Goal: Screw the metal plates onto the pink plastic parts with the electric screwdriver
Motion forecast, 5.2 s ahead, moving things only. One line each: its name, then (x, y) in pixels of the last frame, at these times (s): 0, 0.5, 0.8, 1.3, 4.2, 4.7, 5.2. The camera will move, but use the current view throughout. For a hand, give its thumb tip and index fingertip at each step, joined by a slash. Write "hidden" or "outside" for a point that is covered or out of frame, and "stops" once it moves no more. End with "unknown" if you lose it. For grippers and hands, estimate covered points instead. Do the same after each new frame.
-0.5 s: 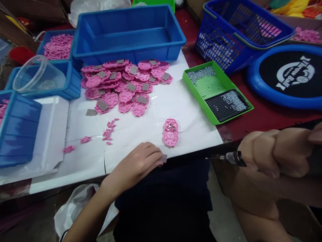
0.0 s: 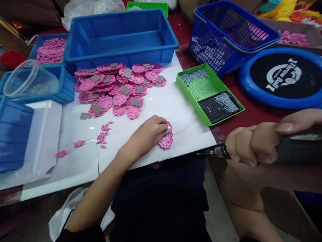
grey electric screwdriver: hidden hidden (275, 123) (263, 124) (242, 127) (249, 130) hidden
pink oval plastic part: (166, 136) (185, 149) (193, 149) (195, 148) (192, 149) stops
small grey metal plate: (167, 128) (181, 141) (188, 142) (189, 142) stops
left hand: (167, 131)/(169, 133) (183, 145)/(188, 144) (192, 147)/(196, 144) (193, 146)/(194, 143) (191, 147)/(197, 143) (193, 147)/(197, 145) (187, 147)/(196, 143)

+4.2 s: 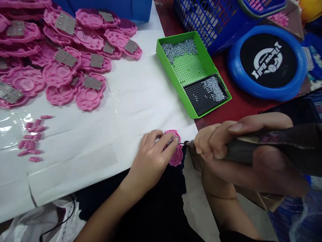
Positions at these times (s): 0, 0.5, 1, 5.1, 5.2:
pink oval plastic part: (174, 148) (175, 149) (174, 149) (170, 138) (170, 137)
small grey metal plate: (170, 141) (170, 141) (171, 141) (174, 134) (174, 133)
left hand: (173, 146)/(179, 141) (175, 146)/(179, 143) (169, 145)/(179, 140) (173, 144)/(176, 135) (174, 144)/(175, 135)

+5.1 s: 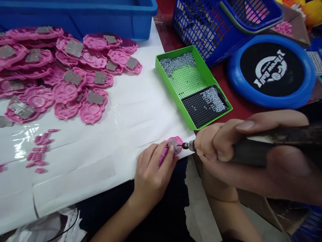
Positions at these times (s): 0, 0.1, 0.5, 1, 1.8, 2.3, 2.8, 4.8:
left hand: (172, 156)/(174, 147) (173, 156)/(174, 147) (174, 157)/(173, 148) (174, 157)/(173, 149) (174, 155)/(174, 148) (175, 156)/(174, 148) (174, 155)/(173, 149) (188, 188)/(194, 189)

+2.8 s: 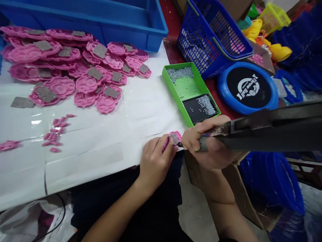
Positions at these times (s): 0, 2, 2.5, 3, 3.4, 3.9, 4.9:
grey electric screwdriver: (267, 133) hidden (293, 188) (271, 148) (257, 129) (261, 120) (306, 132)
left hand: (175, 146)/(175, 141) (187, 170)/(192, 169) (184, 170)/(189, 169) (182, 152)/(176, 138) (175, 145)/(176, 137) (175, 145)/(176, 138) (178, 147)/(182, 139)

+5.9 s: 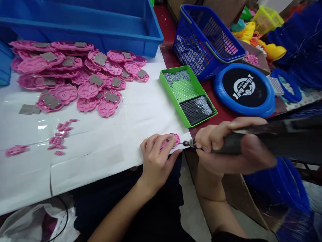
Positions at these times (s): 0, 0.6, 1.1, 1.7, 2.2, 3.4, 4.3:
grey electric screwdriver: (269, 140) (254, 106) (248, 105) (232, 105) outside hidden hidden
pink oval plastic part: (167, 142) (169, 142) (168, 142) (169, 143) (170, 145) (138, 142) (138, 142)
small grey metal plate: (172, 139) (172, 140) (172, 141) (172, 141) (173, 144) (145, 137) (145, 137)
left hand: (179, 148)/(176, 139) (174, 144)/(170, 133) (173, 145)/(170, 133) (172, 144)/(169, 132) (175, 148)/(174, 141) (263, 216)/(243, 185) (253, 209)/(237, 178)
right hand: (246, 135)/(238, 126) (205, 110)/(203, 110) (200, 109)/(200, 109) (194, 117)/(191, 115) (273, 112)/(257, 113) unknown

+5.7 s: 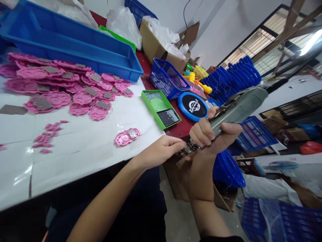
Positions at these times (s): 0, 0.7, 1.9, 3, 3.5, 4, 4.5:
grey electric screwdriver: (229, 116) (261, 138) (242, 123) (242, 114) (232, 113) (235, 117) (244, 122)
left hand: (192, 144)/(189, 158) (195, 171)/(205, 158) (192, 150)/(191, 146) (199, 156)/(192, 156) (199, 151)/(195, 150) (200, 149)/(193, 144) (193, 146)/(194, 142)
right hand: (231, 123)/(216, 119) (269, 145)/(258, 135) (234, 126)/(225, 120) (237, 119)/(224, 115) (228, 118)/(220, 114) (231, 118)/(225, 115) (238, 123)/(232, 117)

